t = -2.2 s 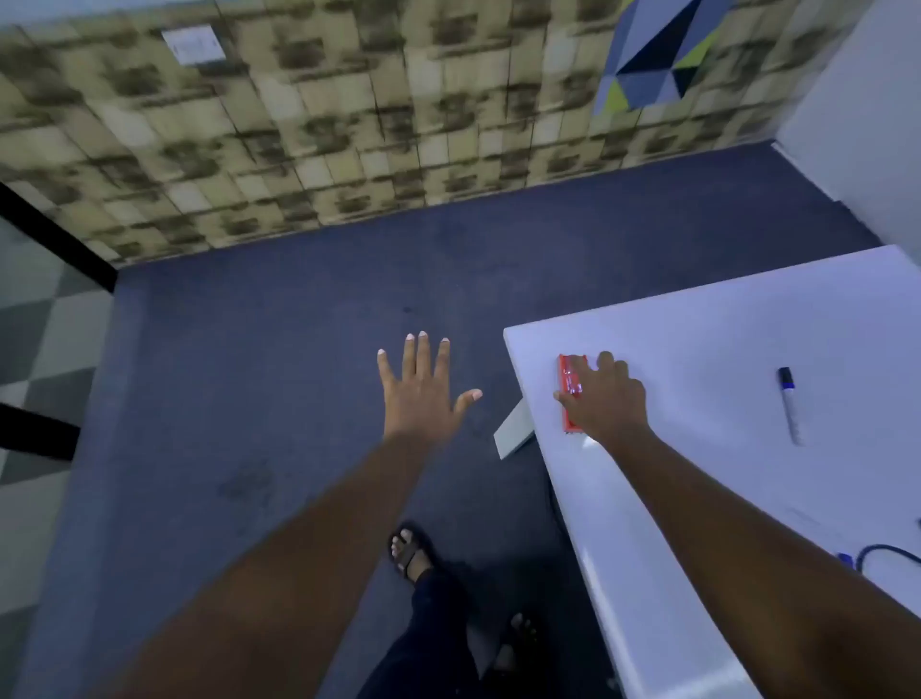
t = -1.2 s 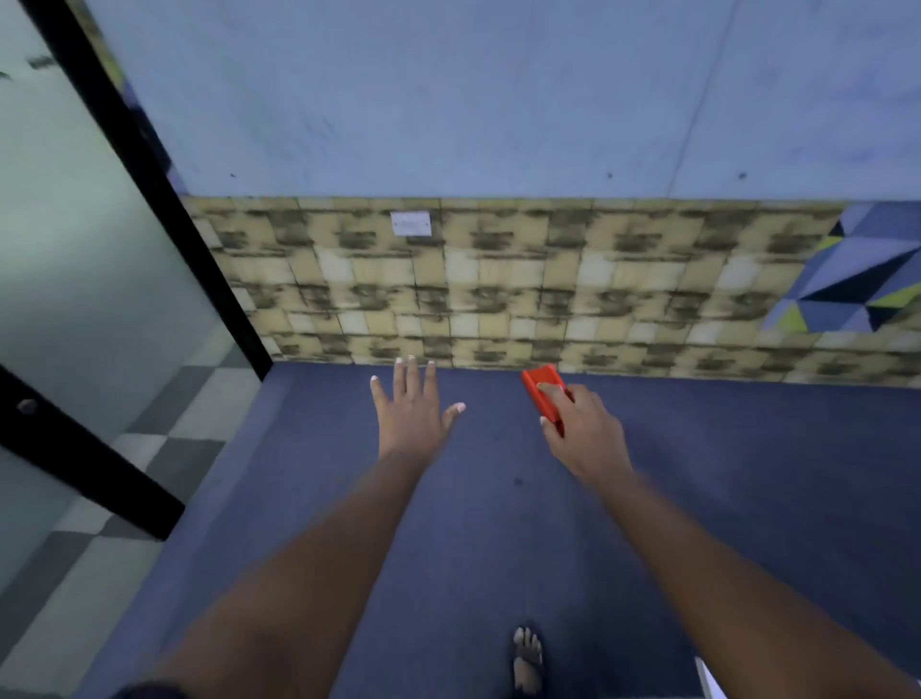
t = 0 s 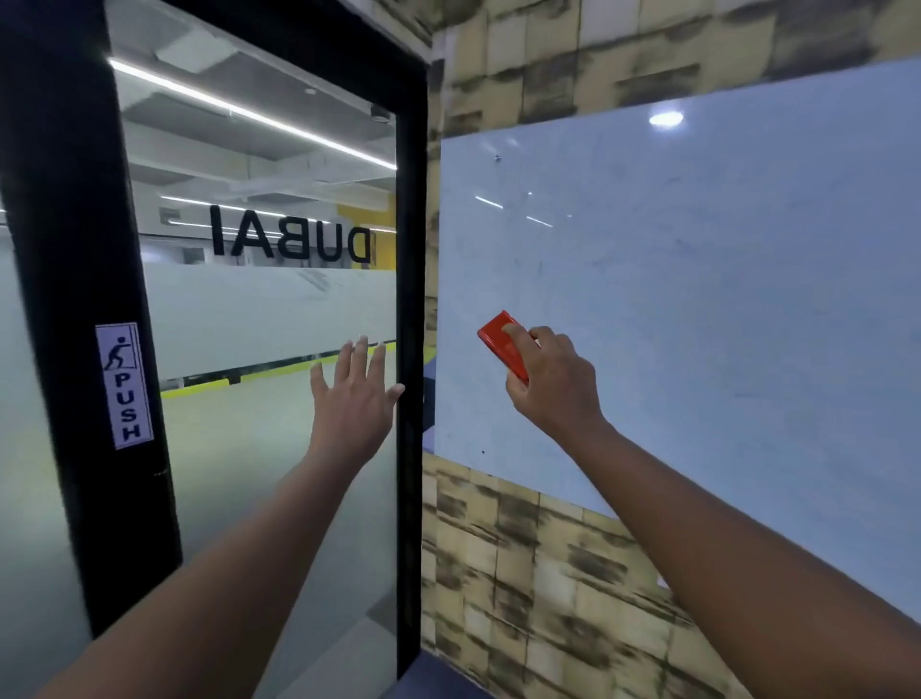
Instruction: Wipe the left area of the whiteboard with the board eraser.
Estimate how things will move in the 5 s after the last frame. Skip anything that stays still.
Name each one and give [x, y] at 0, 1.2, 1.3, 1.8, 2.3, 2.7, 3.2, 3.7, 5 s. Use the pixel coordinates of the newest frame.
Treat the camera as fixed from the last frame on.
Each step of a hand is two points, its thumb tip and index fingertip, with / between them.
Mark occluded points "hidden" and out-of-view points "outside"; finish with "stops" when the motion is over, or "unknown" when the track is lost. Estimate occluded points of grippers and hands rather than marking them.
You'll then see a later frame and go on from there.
red board eraser: [508, 346] [466, 216] [466, 215] [472, 191] [475, 192] [469, 185] [464, 171] [467, 149] [466, 195]
left hand: [393, 382]/[372, 346] [414, 237]/[403, 226] [415, 243]/[406, 231] [431, 230]/[431, 218] [437, 223]/[434, 206] [443, 216]/[440, 201] [440, 206]/[438, 189] [439, 207]/[439, 190] [438, 215]/[438, 200]
right hand: [515, 378]/[519, 329] [472, 240]/[474, 214] [472, 237]/[472, 212] [477, 208]/[475, 187] [478, 207]/[477, 191] [473, 198]/[473, 183] [465, 179]/[468, 163] [469, 159]/[472, 137] [467, 206]/[468, 187]

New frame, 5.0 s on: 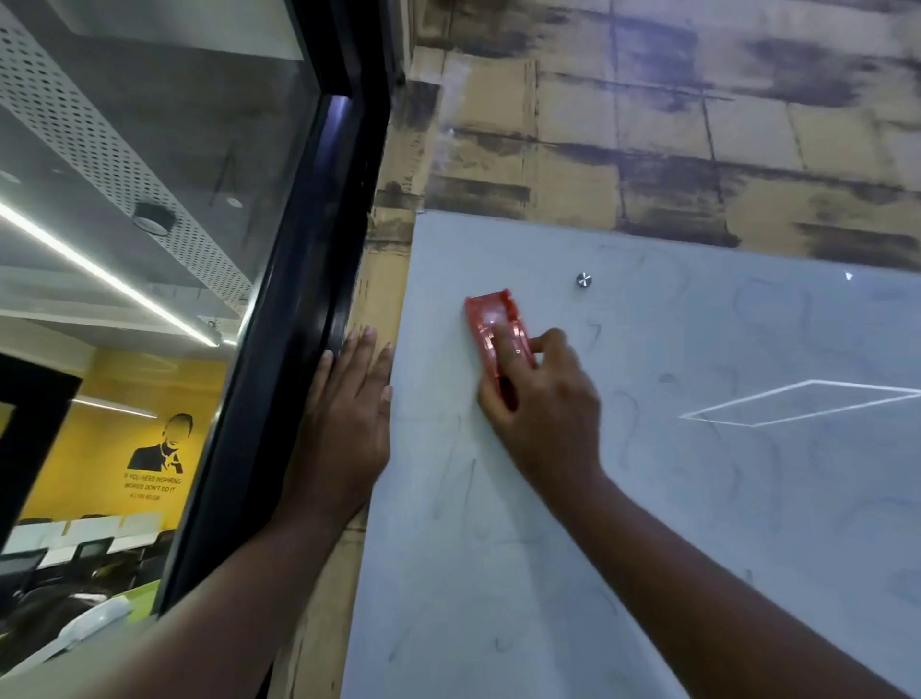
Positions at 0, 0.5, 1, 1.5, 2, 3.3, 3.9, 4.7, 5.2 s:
red board eraser: [501, 343] [571, 369] [463, 458] [570, 409] [512, 452] [568, 505] [626, 567] [462, 651] outside
left hand: [377, 383]/[379, 342] [374, 393]/[376, 350] [371, 410]/[371, 363] [366, 435]/[369, 386] [360, 460]/[362, 409] [352, 507]/[359, 452] [346, 536]/[351, 479] [343, 548]/[349, 488] [340, 546]/[350, 489]
right hand: [499, 372]/[513, 321] [571, 398]/[586, 350] [471, 490]/[472, 441] [549, 434]/[584, 384] [506, 483]/[527, 420] [540, 544]/[581, 487] [615, 604]/[660, 547] [490, 682]/[503, 595] outside

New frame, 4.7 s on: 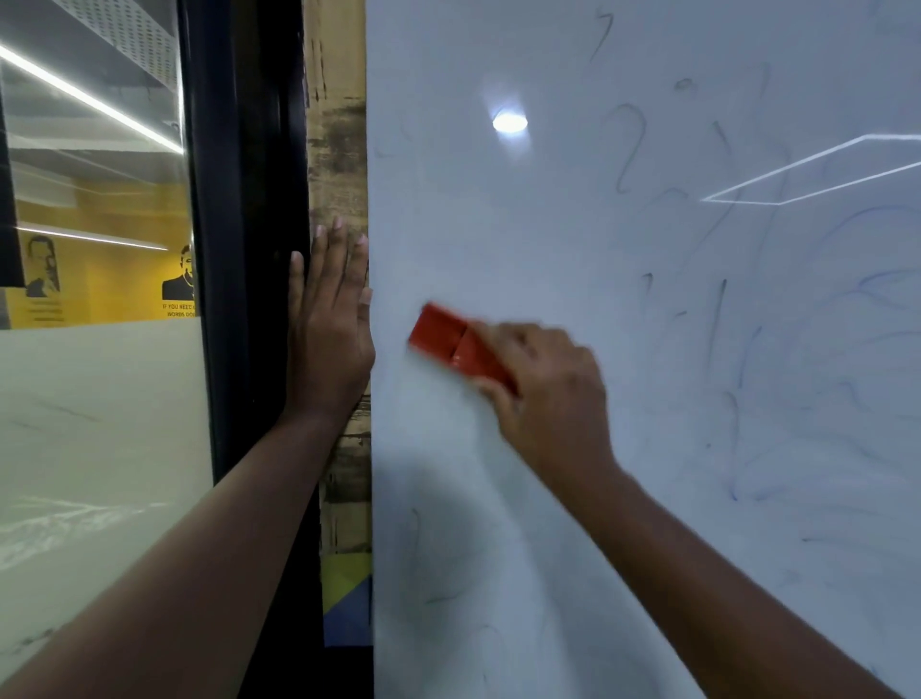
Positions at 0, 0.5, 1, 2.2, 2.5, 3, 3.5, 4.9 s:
red board eraser: [463, 349] [434, 436] [426, 332] [538, 435] [427, 520] [547, 499] [433, 613] [510, 579]
left hand: [352, 283]/[347, 230] [350, 282]/[348, 231] [350, 297]/[350, 246] [357, 441]/[351, 390] [370, 462]/[350, 412] [353, 472]/[352, 422] [355, 496]/[351, 447] [359, 570]/[354, 518]
right hand: [487, 368]/[497, 306] [458, 452]/[438, 403] [449, 374]/[451, 312] [529, 465]/[566, 415] [446, 557]/[459, 493] [534, 529]/[572, 478] [448, 642]/[450, 584] [504, 612]/[536, 564]

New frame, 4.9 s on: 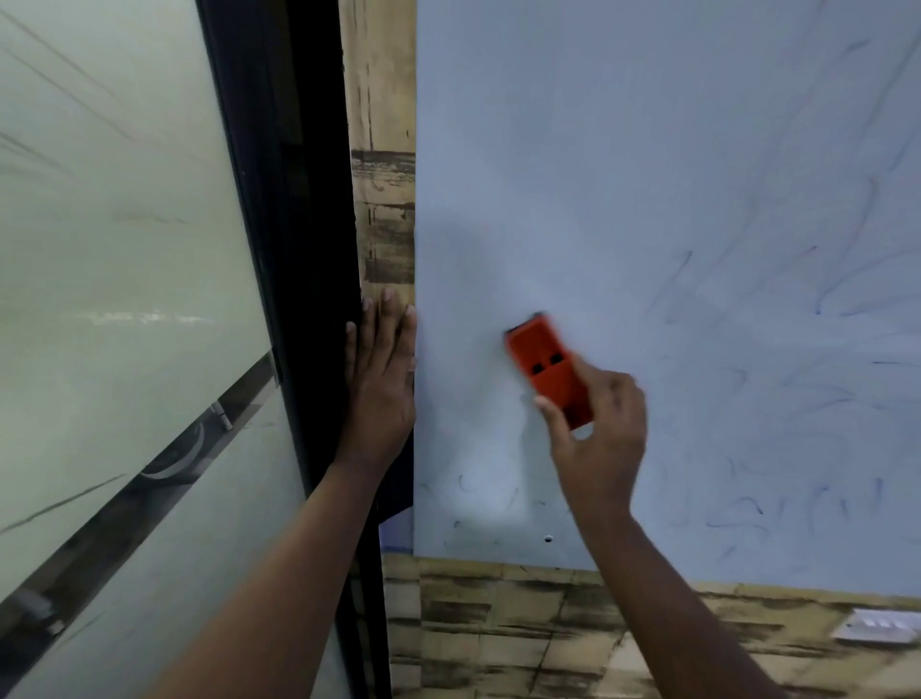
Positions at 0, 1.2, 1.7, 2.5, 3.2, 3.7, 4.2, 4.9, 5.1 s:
red board eraser: [551, 370] [444, 511] [467, 541] [455, 559] [590, 487] [494, 544] [551, 571] [584, 514] [613, 532]
left hand: [402, 351]/[396, 301] [398, 426]/[400, 371] [391, 429]/[399, 372] [403, 435]/[400, 378] [431, 462]/[402, 392] [479, 511]/[457, 425] [483, 523]/[458, 425] [488, 527]/[460, 426] [488, 529]/[459, 427]
right hand: [542, 398]/[580, 359] [458, 533]/[452, 497] [490, 554]/[483, 514] [481, 573]/[457, 542] [565, 505]/[607, 496] [470, 544]/[499, 541] [545, 571]/[556, 564] [576, 515]/[616, 520] [612, 532]/[629, 535]

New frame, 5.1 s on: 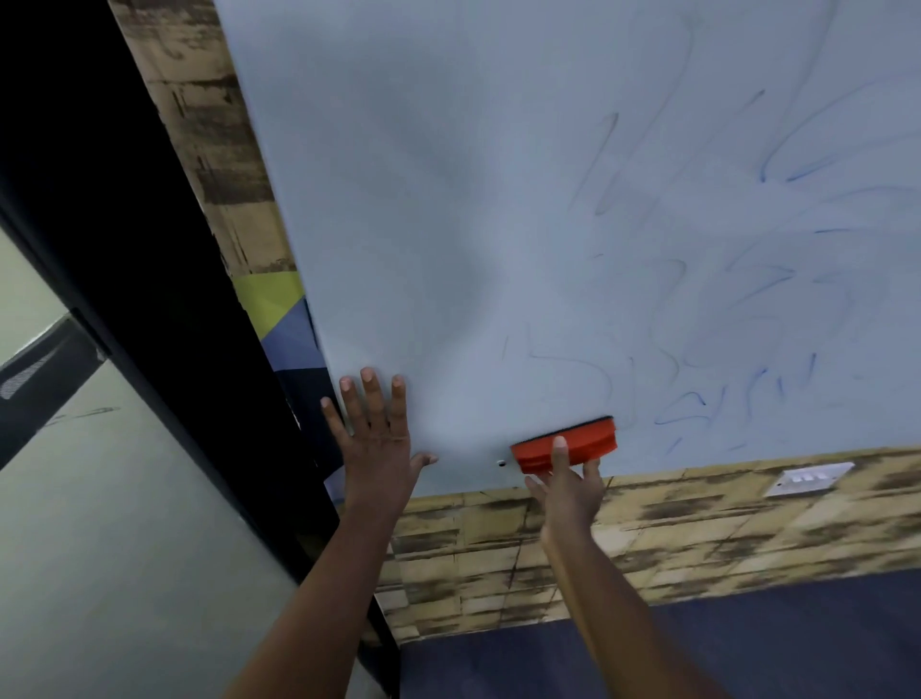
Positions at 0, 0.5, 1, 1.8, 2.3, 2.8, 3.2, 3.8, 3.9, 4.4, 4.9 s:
red board eraser: [564, 445] [620, 457] [525, 446] [510, 431] [671, 250] [498, 413] [662, 248] [489, 292] [511, 268] [770, 179] [572, 160]
left hand: [439, 464]/[386, 367] [444, 469]/[385, 366] [443, 470]/[379, 379] [432, 379]/[415, 338] [415, 257]/[391, 194] [421, 273]/[399, 209] [420, 272]/[395, 208] [423, 272]/[396, 209] [424, 272]/[397, 209] [423, 274]/[398, 209] [406, 209]/[379, 146]
right hand: [563, 446]/[580, 445] [611, 452]/[634, 455] [532, 463]/[535, 419] [516, 447]/[511, 402] [638, 271]/[711, 215] [496, 429]/[497, 378] [644, 271]/[721, 222] [474, 322]/[514, 239] [494, 298]/[540, 213] [729, 182]/[844, 139] [546, 199]/[605, 89]

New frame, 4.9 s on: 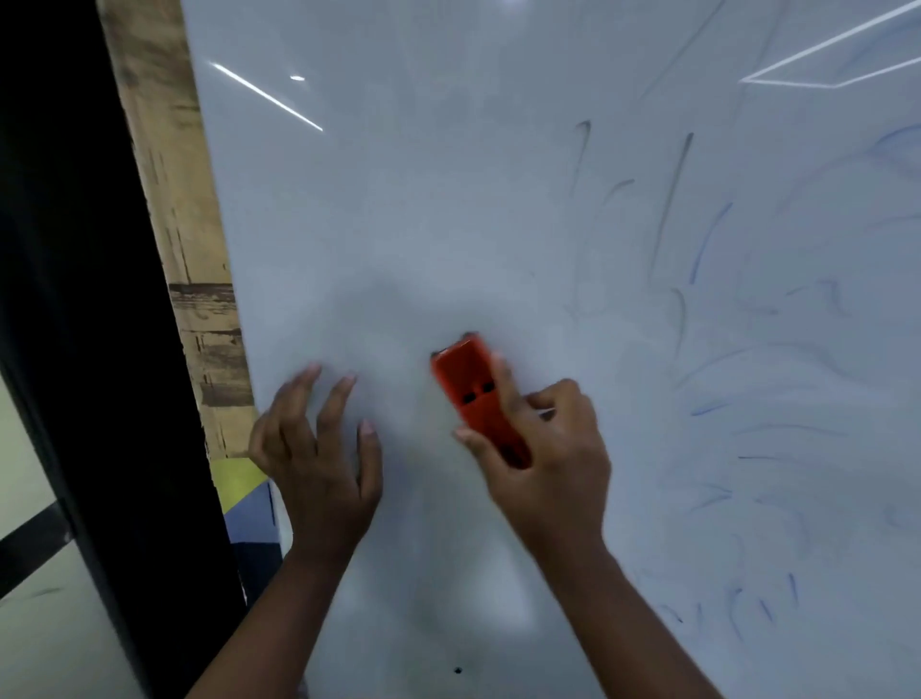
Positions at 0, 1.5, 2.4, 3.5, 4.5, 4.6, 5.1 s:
red board eraser: [484, 401] [691, 231] [733, 142] outside outside outside outside
left hand: [358, 419]/[340, 374] [357, 291]/[327, 215] [330, 75]/outside [356, 30]/outside outside outside outside
right hand: [465, 428]/[506, 354] [653, 218]/[761, 158] [712, 129]/[822, 51] outside outside outside outside

